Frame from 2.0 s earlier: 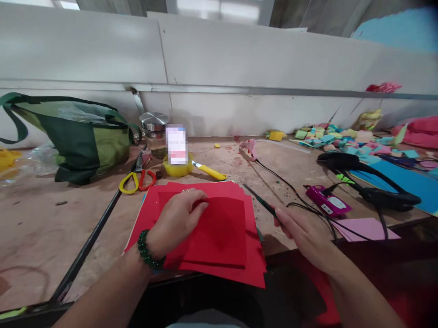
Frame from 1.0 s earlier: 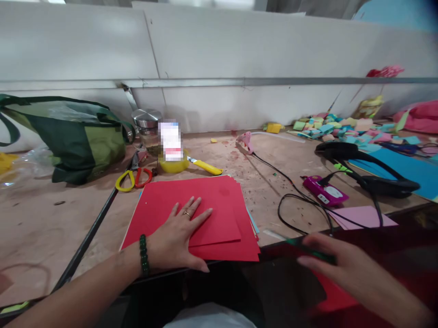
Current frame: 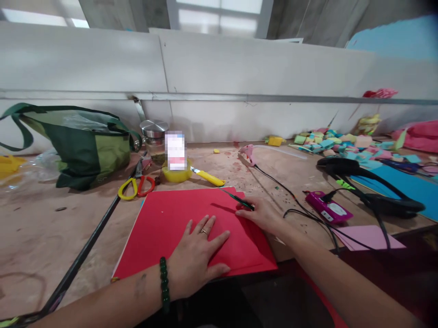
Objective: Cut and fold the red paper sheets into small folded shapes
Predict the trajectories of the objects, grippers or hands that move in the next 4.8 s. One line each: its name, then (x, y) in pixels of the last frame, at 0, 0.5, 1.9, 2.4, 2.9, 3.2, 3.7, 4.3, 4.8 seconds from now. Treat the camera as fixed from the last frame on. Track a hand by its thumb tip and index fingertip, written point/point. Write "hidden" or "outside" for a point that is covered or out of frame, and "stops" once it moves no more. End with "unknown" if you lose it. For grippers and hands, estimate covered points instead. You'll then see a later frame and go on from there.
green craft knife: (241, 201) (245, 193) (281, 275) (275, 273) (268, 273) (264, 278) (249, 281) (251, 275) (238, 276)
left hand: (230, 266)/(229, 232) (222, 231)/(215, 195) (216, 249)/(225, 226) unknown
right hand: (236, 211)/(236, 209) (239, 205)/(242, 209) (284, 271)/(283, 276) (283, 272)/(283, 277) (279, 272)/(279, 278) (274, 275)/(273, 282) (264, 279)/(264, 288) (267, 276)/(266, 282) (259, 279)/(258, 286)

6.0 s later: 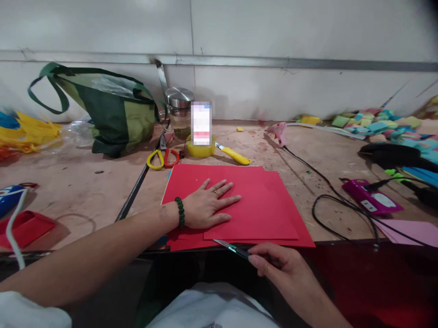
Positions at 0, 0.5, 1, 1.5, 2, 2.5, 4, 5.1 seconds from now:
green craft knife: (240, 251) (230, 250) (280, 227) (318, 209) stops
red paper sheet: (246, 211) (247, 211) (248, 211) (239, 214) (223, 212) (242, 219) (234, 206) (223, 184)
red paper half-sheet: hidden hidden hidden hidden hidden (162, 183) (119, 196) (119, 196)

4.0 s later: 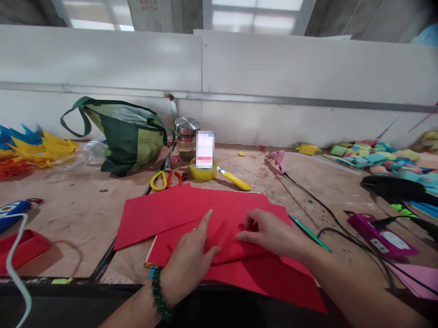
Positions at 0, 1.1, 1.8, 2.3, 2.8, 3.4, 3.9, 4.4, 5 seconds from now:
red paper sheet: (233, 237) (221, 215) (208, 212) (207, 214) (210, 214) (221, 221) (236, 228) (236, 230) (237, 234)
left hand: (213, 244)/(209, 211) (196, 211)/(169, 169) (209, 219)/(207, 211) (211, 221)/(209, 215) (213, 223)/(210, 217) (184, 210)/(181, 201) (227, 257)/(216, 229) (221, 260)/(218, 234) (220, 276)/(219, 239)
right hand: (237, 233)/(247, 231) (243, 217)/(254, 224) (230, 216)/(238, 228) (235, 206)/(240, 222) (237, 209)/(248, 228) (245, 208)/(253, 220) (245, 216)/(254, 226) (252, 198)/(242, 206) (287, 284)/(273, 273)

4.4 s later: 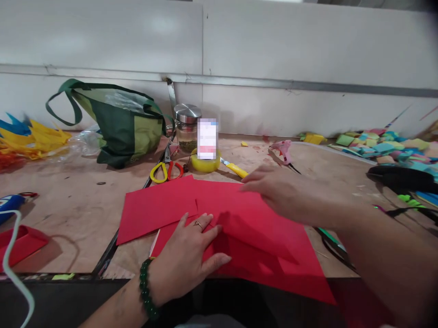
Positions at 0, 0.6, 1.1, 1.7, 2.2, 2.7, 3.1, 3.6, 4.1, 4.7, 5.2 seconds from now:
red paper sheet: (243, 223) (243, 227) (250, 227) (238, 225) (251, 228) (291, 252) (260, 245) (252, 248) (250, 247) (265, 249) (264, 255)
left hand: (228, 255)/(224, 227) (227, 270)/(224, 232) (234, 257)/(232, 224) (235, 297)/(237, 235) (239, 248)/(240, 232) (261, 187)/(261, 188) (228, 181)/(228, 187) (225, 183)/(220, 186) (219, 184)/(210, 184) (218, 212)/(230, 202) (217, 216)/(223, 210)
right hand: (261, 191)/(250, 199) (297, 277)/(281, 267) (294, 261)/(281, 240) (262, 266)/(251, 258) (287, 270)/(280, 271) (285, 195)/(280, 208) (257, 219)/(288, 231) (253, 226)/(284, 240) (251, 227)/(282, 240) (246, 211)/(263, 216) (240, 227)/(226, 225)

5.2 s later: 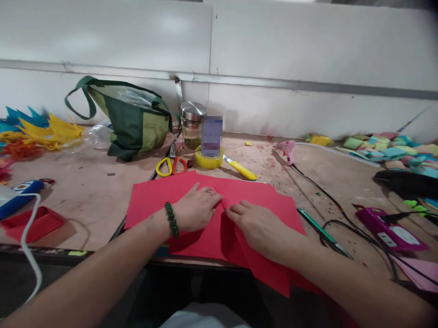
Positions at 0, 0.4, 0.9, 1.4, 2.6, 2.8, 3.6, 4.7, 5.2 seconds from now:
red paper sheet: (260, 248) (255, 226) (263, 232) (263, 219) (308, 205) (248, 223) (229, 211) (226, 210) (231, 209)
left hand: (218, 209)/(224, 205) (222, 211)/(224, 202) (222, 215)/(232, 204) (234, 214)/(235, 223) (245, 184)/(263, 187) (207, 206)/(231, 197) (206, 228)/(217, 231) (209, 215)/(206, 195) (208, 215)/(207, 194)
right hand: (239, 220)/(226, 218) (250, 253)/(240, 251) (264, 280)/(249, 258) (292, 234)/(283, 230) (310, 202)/(310, 173) (268, 229)/(254, 227) (254, 228)/(243, 230) (246, 214)/(244, 199) (254, 214)/(253, 197)

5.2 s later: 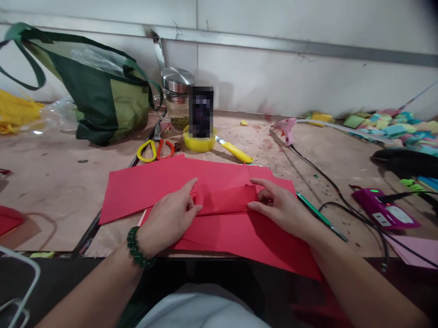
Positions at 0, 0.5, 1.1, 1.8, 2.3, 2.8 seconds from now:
right hand: (249, 201)/(248, 182) (253, 206)/(250, 187) stops

